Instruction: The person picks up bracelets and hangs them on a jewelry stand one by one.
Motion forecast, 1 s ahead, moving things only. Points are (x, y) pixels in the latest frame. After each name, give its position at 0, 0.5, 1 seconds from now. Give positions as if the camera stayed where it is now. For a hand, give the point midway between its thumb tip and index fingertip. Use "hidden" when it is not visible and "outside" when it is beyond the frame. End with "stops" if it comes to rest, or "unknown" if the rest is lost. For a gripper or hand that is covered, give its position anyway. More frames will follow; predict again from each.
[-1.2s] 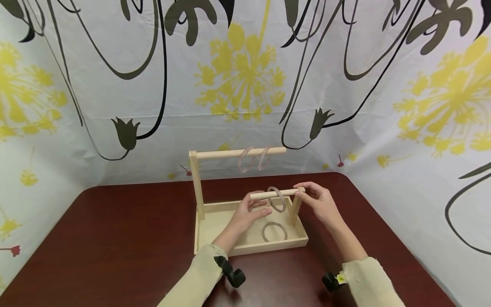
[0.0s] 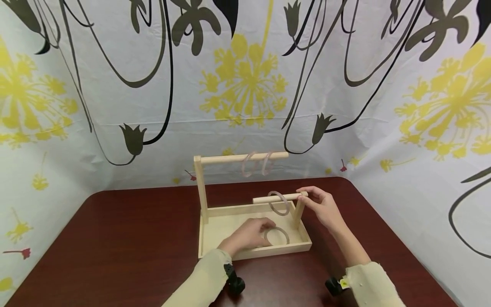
gray-brown bracelet: (277, 237) (252, 217) (238, 201)
left hand: (279, 236) (253, 217) (238, 203)

